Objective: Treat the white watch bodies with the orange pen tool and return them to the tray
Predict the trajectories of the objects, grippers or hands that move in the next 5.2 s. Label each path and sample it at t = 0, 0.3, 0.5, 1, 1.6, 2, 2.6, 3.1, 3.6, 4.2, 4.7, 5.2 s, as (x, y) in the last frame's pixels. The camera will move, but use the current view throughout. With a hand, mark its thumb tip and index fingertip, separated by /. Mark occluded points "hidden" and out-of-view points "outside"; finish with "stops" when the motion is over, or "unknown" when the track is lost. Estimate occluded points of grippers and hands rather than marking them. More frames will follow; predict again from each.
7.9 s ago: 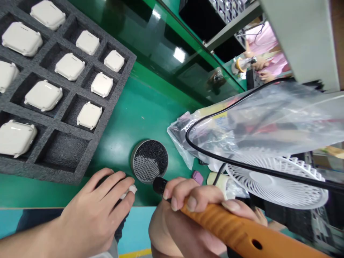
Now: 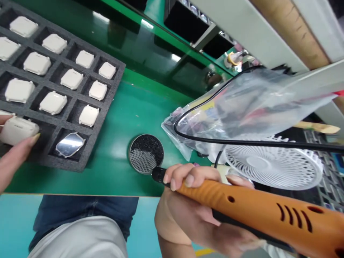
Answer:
orange pen-shaped electric tool: (247, 208) (233, 198) (222, 196) (218, 198) (182, 202) (173, 198) (168, 199) (196, 190) (189, 198) (182, 206) (175, 206) (183, 204)
white watch body: hidden (117, 184) (123, 178) (125, 177) (128, 181) stops
right hand: (255, 242)/(232, 180) (251, 234)/(226, 175) (248, 229)/(221, 173) (278, 239)/(222, 173) (198, 202)/(198, 200) (193, 222)/(164, 196) (169, 212)/(152, 199) (208, 238)/(196, 170) unknown

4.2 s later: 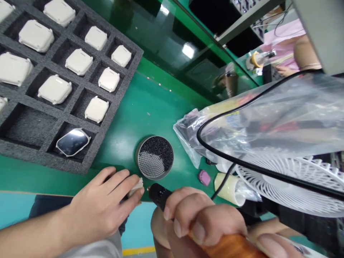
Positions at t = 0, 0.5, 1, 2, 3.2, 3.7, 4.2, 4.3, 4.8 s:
orange pen-shaped electric tool: (212, 242) (202, 240) (215, 241) (229, 244) hidden (243, 231) (234, 244) (227, 246) (218, 238)
left hand: (127, 199)/(141, 190) (128, 199)/(142, 188) (134, 199)/(142, 189) (132, 197)/(141, 188) (133, 194)/(139, 187) (133, 198)/(140, 184) stops
right hand: outside/(233, 254) outside/(181, 234) outside/(218, 239) outside/(247, 232) unknown

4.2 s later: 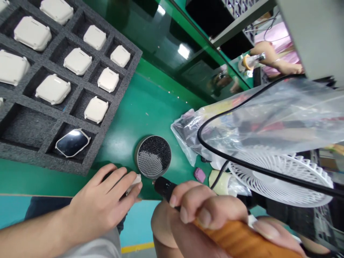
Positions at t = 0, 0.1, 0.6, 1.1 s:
orange pen-shaped electric tool: (228, 235) (222, 237) (214, 230) (205, 228)
right hand: outside/(259, 226) outside/(260, 237) outside/(245, 226) (247, 257)/(232, 228)

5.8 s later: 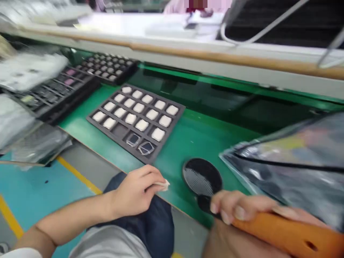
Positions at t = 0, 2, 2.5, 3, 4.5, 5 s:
orange pen-shaped electric tool: hidden (219, 195) (206, 183) (214, 183) hidden (215, 191)
white watch body: (162, 185) (179, 192) (178, 189) (177, 190) (179, 193) (179, 194)
left hand: (159, 179)/(162, 178) (175, 199)/(185, 196) (175, 194)/(185, 193) (177, 197)/(184, 193) (177, 201)/(186, 198) (176, 201)/(185, 197)

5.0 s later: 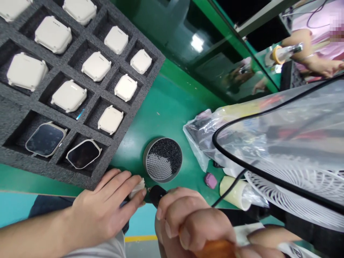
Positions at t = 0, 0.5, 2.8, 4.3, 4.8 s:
orange pen-shaped electric tool: (202, 245) (218, 253) outside outside outside
right hand: (235, 249)/(183, 246) outside/(212, 238) outside/(205, 257) outside unknown

